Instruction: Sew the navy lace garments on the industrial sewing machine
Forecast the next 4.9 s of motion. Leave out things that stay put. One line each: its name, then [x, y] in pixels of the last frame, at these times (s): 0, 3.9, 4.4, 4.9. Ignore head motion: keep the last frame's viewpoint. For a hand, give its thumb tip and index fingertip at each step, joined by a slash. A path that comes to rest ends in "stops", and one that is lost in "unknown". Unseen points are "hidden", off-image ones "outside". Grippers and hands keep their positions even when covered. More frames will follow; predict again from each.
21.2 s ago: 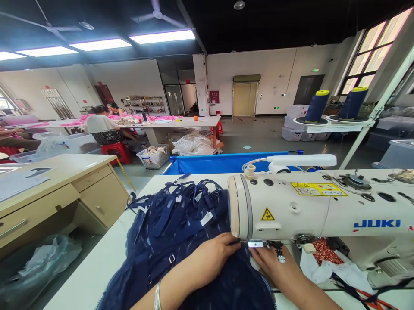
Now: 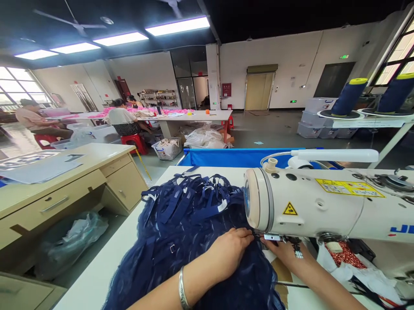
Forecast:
navy lace garment: [223, 271] [209, 246] [212, 253] [213, 257]
left hand: [244, 246]/[255, 239] [247, 256]/[253, 236] [252, 238]/[257, 244] [256, 256]/[259, 251]

